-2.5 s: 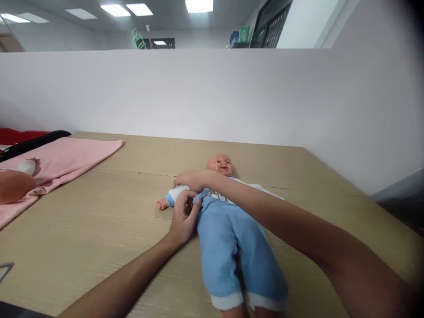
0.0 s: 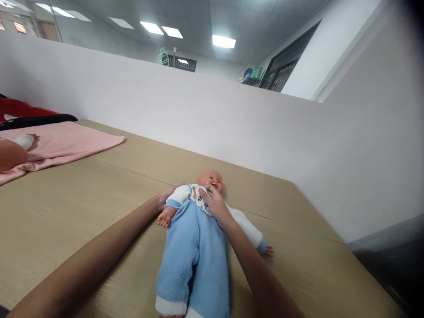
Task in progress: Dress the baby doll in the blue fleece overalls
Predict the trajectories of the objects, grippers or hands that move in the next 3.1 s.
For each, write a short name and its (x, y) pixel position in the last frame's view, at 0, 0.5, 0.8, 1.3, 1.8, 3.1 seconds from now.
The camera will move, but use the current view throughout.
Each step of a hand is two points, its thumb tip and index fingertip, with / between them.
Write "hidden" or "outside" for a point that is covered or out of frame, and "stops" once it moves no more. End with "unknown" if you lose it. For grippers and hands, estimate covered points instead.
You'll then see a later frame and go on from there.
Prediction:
baby doll in white clothes: (200, 216) (200, 217) (201, 217) (203, 218) (201, 220) (200, 225)
blue fleece overalls: (197, 238) (197, 238) (198, 239) (199, 239) (198, 242) (194, 248)
right hand: (197, 187)/(201, 193) (202, 189)/(203, 193) (202, 189)/(203, 192) (201, 192)/(206, 196) (238, 221)/(239, 213) (228, 231)/(225, 227)

